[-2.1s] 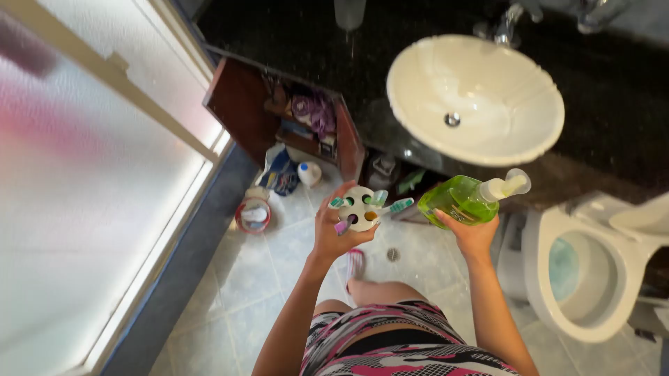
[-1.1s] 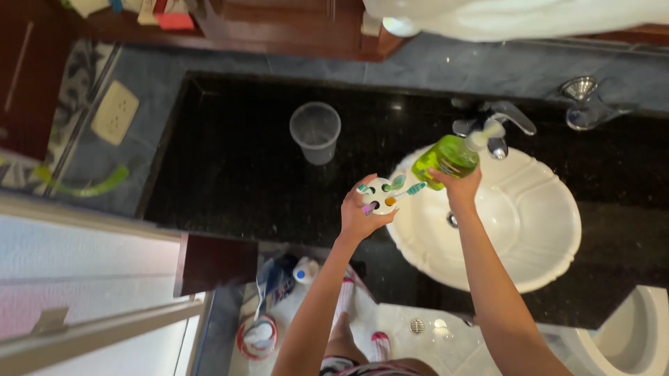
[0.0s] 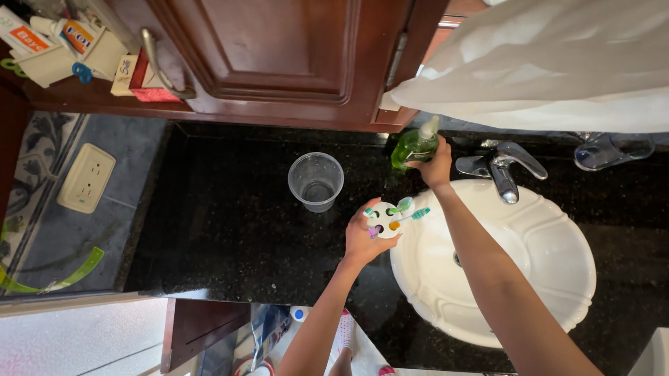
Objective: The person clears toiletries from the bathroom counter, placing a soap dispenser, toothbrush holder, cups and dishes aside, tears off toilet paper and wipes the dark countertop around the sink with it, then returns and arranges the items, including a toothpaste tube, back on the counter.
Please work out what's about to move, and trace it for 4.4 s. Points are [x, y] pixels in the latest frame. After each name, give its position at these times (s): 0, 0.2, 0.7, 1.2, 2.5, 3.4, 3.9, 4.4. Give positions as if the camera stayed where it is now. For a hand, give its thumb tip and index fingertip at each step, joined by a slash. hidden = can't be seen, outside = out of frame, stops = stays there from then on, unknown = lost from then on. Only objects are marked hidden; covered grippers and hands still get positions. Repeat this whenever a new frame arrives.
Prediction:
green soap pump bottle: [415, 147] [414, 150] [415, 158] [415, 158] [407, 141] [390, 130] stops
white toothbrush holder with toothbrushes: [384, 220] [386, 217] [399, 214] [432, 217] [448, 147] [429, 140] stops
left hand: [399, 235]/[379, 198] [400, 232]/[381, 196] [412, 230]/[390, 194] [410, 235]/[414, 180] [408, 154]/[397, 127] [405, 173]/[381, 141] [524, 303]/[505, 294] outside
right hand: [405, 163]/[435, 133] [403, 173]/[442, 140] [387, 232]/[411, 201] [402, 229]/[442, 207] [429, 156]/[463, 140] [436, 154]/[475, 148] [552, 307]/[538, 303] outside

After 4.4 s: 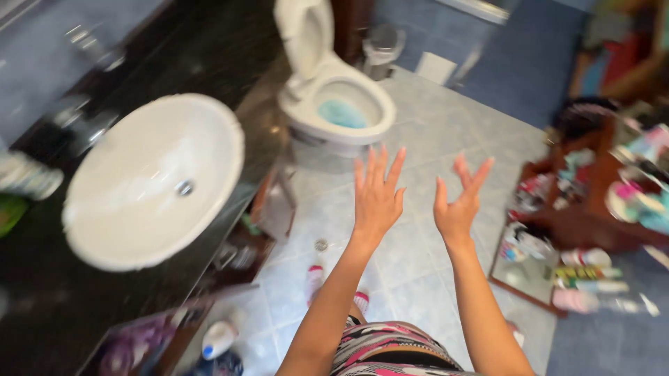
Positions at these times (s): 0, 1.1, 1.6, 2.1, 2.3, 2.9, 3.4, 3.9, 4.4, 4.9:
left hand: [402, 188]/[404, 150] [562, 11]/[562, 12] outside outside outside outside outside outside outside outside
right hand: [440, 178]/[492, 161] [645, 16]/[643, 16] outside outside outside outside outside outside outside outside

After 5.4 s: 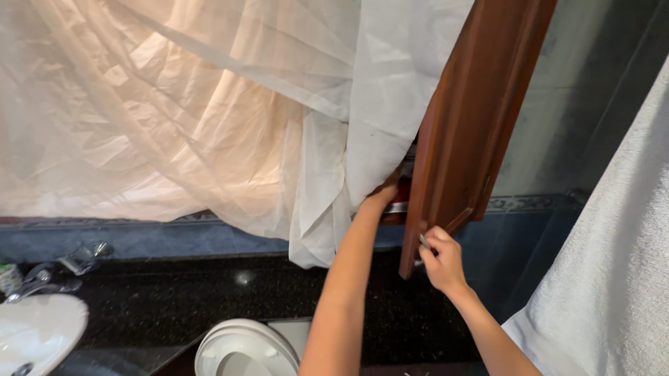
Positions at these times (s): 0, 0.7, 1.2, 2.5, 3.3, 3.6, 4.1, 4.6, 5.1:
wooden wall cabinet door: [468, 125] [500, 141] [511, 154] [517, 138] [559, 261] stops
toilet paper roll: [390, 168] [394, 171] [408, 179] [398, 202] [454, 221] [473, 245] [523, 322] outside outside
left hand: [400, 164]/[397, 144] [409, 156]/[418, 132] [405, 173]/[413, 149] [391, 212]/[396, 186] [445, 232]/[454, 209] [473, 260]/[483, 232] outside/[500, 345] outside/[493, 364] outside
right hand: [422, 247]/[428, 258] [479, 276]/[483, 282] [477, 274]/[485, 286] [406, 215]/[407, 217] [443, 249]/[438, 221] [491, 266]/[486, 235] [511, 325]/[536, 318] outside/[517, 360] outside/[537, 349]

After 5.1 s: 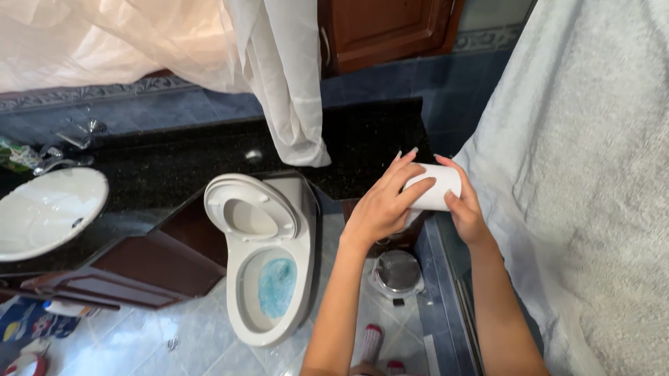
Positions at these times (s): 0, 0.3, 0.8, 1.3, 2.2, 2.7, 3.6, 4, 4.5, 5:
toilet paper roll: [432, 188] [434, 183] [425, 199] [409, 198] [434, 184] [431, 180] [428, 181] [465, 169] [465, 199] outside
torn strip of toilet paper: hidden hidden hidden hidden hidden hidden [390, 217] [329, 221] [385, 221] outside
left hand: [409, 196]/[435, 177] [428, 215]/[398, 166] [420, 223]/[402, 172] [404, 213]/[387, 178] [398, 192]/[385, 169] [409, 198]/[399, 209] [403, 200]/[393, 215] [340, 205]/[333, 219] [386, 201]/[387, 198] outside
right hand: [447, 190]/[443, 155] [431, 203]/[456, 166] [453, 185]/[427, 177] [428, 211]/[419, 165] [428, 184]/[438, 167] [454, 165]/[435, 164] [421, 182]/[431, 171] [470, 166]/[473, 157] [481, 206]/[450, 195] outside

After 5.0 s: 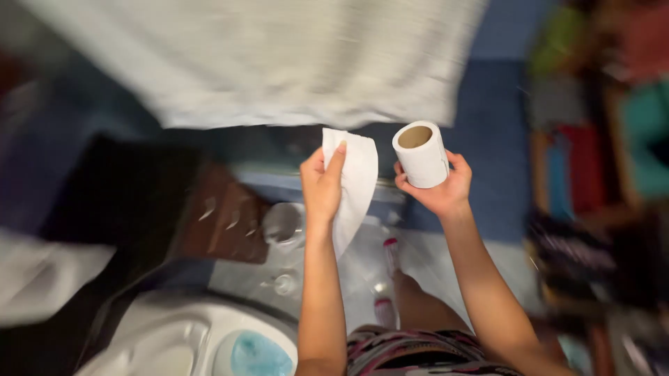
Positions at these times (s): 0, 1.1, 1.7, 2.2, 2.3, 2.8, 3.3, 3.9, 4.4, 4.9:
toilet paper roll: [421, 155] outside outside outside outside outside outside outside outside hidden
torn strip of toilet paper: [352, 180] outside outside outside outside outside [625, 288] [587, 341] outside outside
left hand: [345, 145]/[347, 161] outside outside outside outside outside [516, 197]/[515, 200] [520, 309]/[521, 292] outside outside
right hand: [445, 150]/[419, 145] outside outside outside outside outside outside outside/[636, 352] outside outside

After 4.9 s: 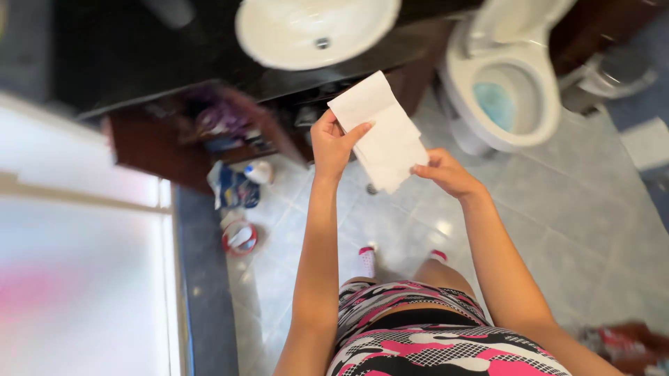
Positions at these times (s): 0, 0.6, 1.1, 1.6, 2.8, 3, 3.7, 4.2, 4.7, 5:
green soap pump bottle: hidden hidden outside outside outside outside outside outside [166, 12] [159, 26]
clear plastic cup: [169, 10] [169, 10] [169, 10] [169, 10] [112, 31] [102, 25] [54, 7] stops
torn strip of toilet paper: [378, 131] [249, 133] [187, 116] [186, 102] [246, 43] [233, 72] [241, 50] [200, 89] [242, 43] [249, 40]
left hand: [376, 125]/[357, 108] [239, 150]/[236, 146] [172, 152]/[171, 138] [149, 114]/[148, 108] [145, 43]/[118, 26] [145, 47]/[115, 22] [173, 50]/[159, 40] [187, 35]/[172, 25] [193, 16]/[184, 9] [191, 44]/[173, 31]
right hand: [411, 168]/[406, 168] [269, 127]/[262, 133] [176, 116]/[187, 111] [177, 100]/[198, 94] [244, 44]/[250, 48] [238, 78]/[237, 75] [240, 55]/[243, 55] [204, 93]/[200, 95] [241, 52]/[244, 47] [248, 44]/[252, 38]

